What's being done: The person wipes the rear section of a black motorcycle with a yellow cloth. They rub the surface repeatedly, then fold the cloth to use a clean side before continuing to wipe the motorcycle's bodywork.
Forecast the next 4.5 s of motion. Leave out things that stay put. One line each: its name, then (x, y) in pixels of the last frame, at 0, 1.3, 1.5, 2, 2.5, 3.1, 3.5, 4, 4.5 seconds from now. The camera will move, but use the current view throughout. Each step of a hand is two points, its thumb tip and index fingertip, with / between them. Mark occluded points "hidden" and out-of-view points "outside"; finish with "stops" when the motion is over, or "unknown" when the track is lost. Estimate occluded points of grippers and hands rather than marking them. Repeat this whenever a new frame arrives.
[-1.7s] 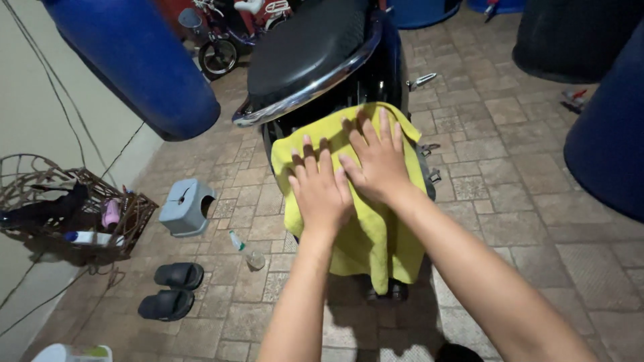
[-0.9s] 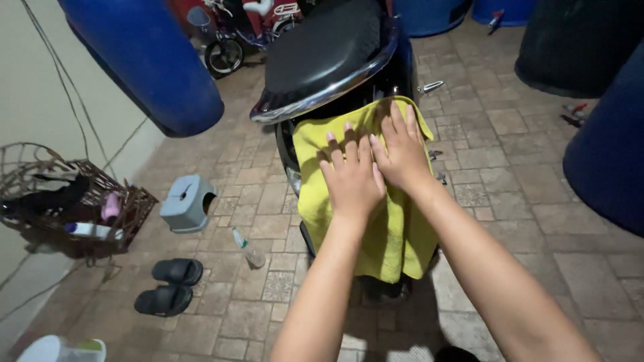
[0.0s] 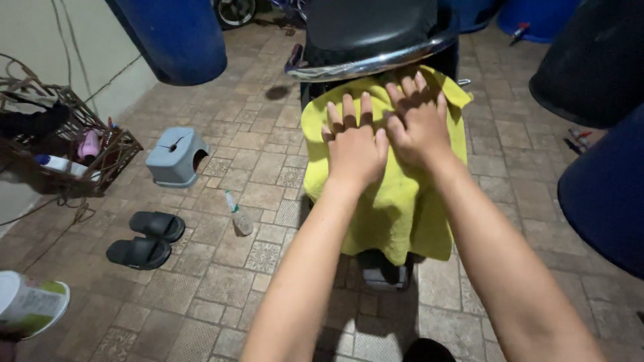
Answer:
yellow cloth: (387, 169) (386, 163) (383, 162) (386, 185) (388, 181) (388, 179) (383, 191) (385, 171) (391, 173)
left hand: (385, 133)/(366, 96) (372, 130)/(356, 94) (378, 126)/(364, 90) (389, 178)/(382, 138) (382, 155)/(373, 119) (406, 159)/(408, 124) (382, 181)/(379, 144) (377, 138)/(365, 102) (409, 147)/(409, 114)
right hand: (385, 117)/(388, 87) (376, 120)/(380, 82) (380, 118)/(380, 82) (389, 164)/(408, 128) (385, 142)/(384, 114) (409, 147)/(416, 114) (385, 167)/(391, 133) (378, 126)/(378, 94) (415, 134)/(424, 109)

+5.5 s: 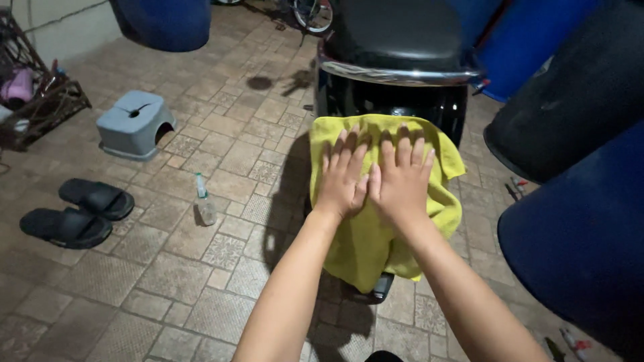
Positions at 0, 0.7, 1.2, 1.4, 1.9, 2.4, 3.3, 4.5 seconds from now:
yellow cloth: (382, 199) (382, 178) (374, 185) (376, 185) (377, 202) (385, 207) (385, 193) (413, 201)
left hand: (369, 177)/(369, 140) (352, 138)/(348, 107) (346, 152)/(339, 118) (346, 160)/(337, 127) (357, 181)/(348, 147) (398, 189)/(399, 150) (368, 130)/(378, 106) (353, 128)/(352, 118)
right hand: (373, 168)/(385, 138) (354, 136)/(366, 106) (348, 151)/(354, 115) (346, 154)/(353, 118) (364, 178)/(367, 145) (399, 184)/(411, 149) (441, 161)/(447, 130) (498, 162)/(508, 151)

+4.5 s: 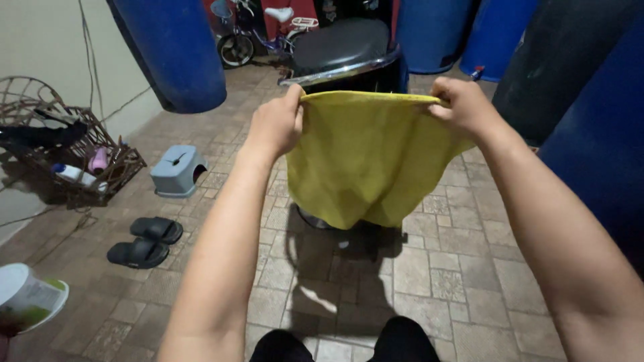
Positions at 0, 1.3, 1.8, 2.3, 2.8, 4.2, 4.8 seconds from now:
yellow cloth: (367, 153) (367, 187) (350, 172) (356, 163) (364, 167) (366, 171) (360, 146)
left hand: (302, 108)/(301, 103) (384, 134)/(374, 107) (336, 105)/(327, 113) (325, 111)/(310, 110) (321, 99)/(319, 91) (322, 131)/(320, 68) (309, 128)/(310, 114)
right hand: (429, 109)/(432, 98) (398, 94)/(397, 82) (385, 105)/(387, 136) (401, 105)/(405, 111) (410, 98)/(429, 99) (375, 156)/(387, 106) (397, 108)/(397, 111)

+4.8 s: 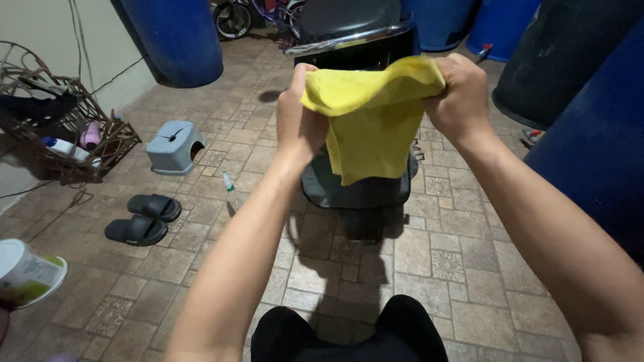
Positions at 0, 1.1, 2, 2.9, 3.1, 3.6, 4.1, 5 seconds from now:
yellow cloth: (372, 116) (368, 125) (366, 126) (372, 127) (374, 127) (370, 144) (377, 124) (402, 172)
left hand: (318, 95)/(320, 79) (327, 111)/(315, 58) (317, 103)/(325, 79) (321, 105)/(326, 94) (327, 100)/(331, 94) (338, 103)/(329, 104) (361, 105)/(353, 92) (377, 146)/(416, 140)
right hand: (415, 75)/(414, 78) (427, 78)/(415, 69) (418, 100)/(421, 74) (430, 95)/(430, 82) (427, 96)/(435, 86) (407, 98)/(419, 98) (401, 85)/(392, 80) (392, 162)/(372, 131)

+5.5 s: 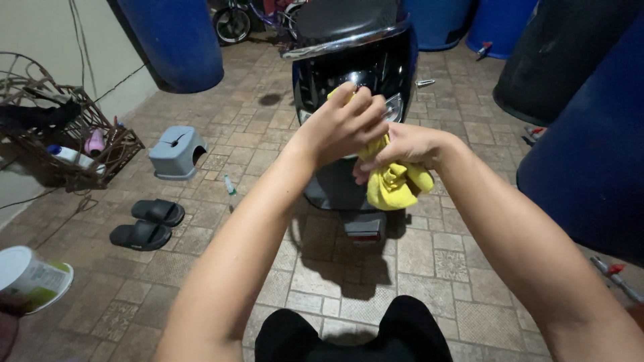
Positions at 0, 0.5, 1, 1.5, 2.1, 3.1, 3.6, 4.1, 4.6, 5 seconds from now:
yellow cloth: (388, 169) (375, 118) (380, 121) (392, 113) (400, 108) (386, 147) (389, 150) (366, 132) (377, 135) (379, 138)
left hand: (377, 115)/(377, 118) (358, 103)/(357, 100) (364, 119)/(361, 120) (368, 128)/(365, 126) (374, 135)/(371, 131) (371, 147)/(402, 136) (380, 116)/(376, 118) (355, 127)/(352, 127) (360, 144)/(354, 139) (359, 152)/(357, 147)
right hand: (365, 175)/(357, 161) (369, 130)/(369, 109) (380, 107)/(378, 101) (373, 101)/(375, 104) (366, 112)/(373, 117) (381, 165)/(381, 166) (369, 176)/(367, 156) (364, 144)/(366, 121) (372, 128)/(368, 119) (366, 124)/(366, 124)

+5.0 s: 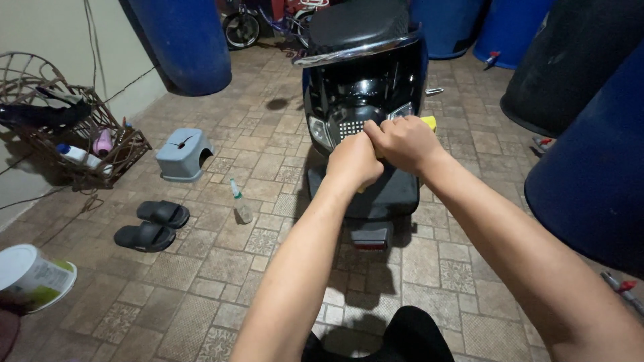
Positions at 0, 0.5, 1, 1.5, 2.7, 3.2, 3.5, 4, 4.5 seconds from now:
yellow cloth: (392, 149) (392, 151) (373, 153) (395, 127) (379, 162) (361, 158) (369, 138) (375, 148) (370, 156)
left hand: (373, 162)/(370, 157) (373, 166)/(371, 160) (357, 165)/(361, 141) (366, 154)/(370, 134) (308, 96)/(313, 102) (263, 100)/(271, 102) (273, 100)/(280, 97) (298, 114)/(302, 121) (363, 122)/(347, 102)
right hand: (380, 134)/(380, 134) (377, 136)/(377, 133) (381, 168)/(376, 141) (375, 139)/(383, 133) (423, 109)/(412, 116) (484, 95)/(477, 76) (469, 80)/(466, 70) (412, 103)/(432, 75) (376, 122)/(377, 100)

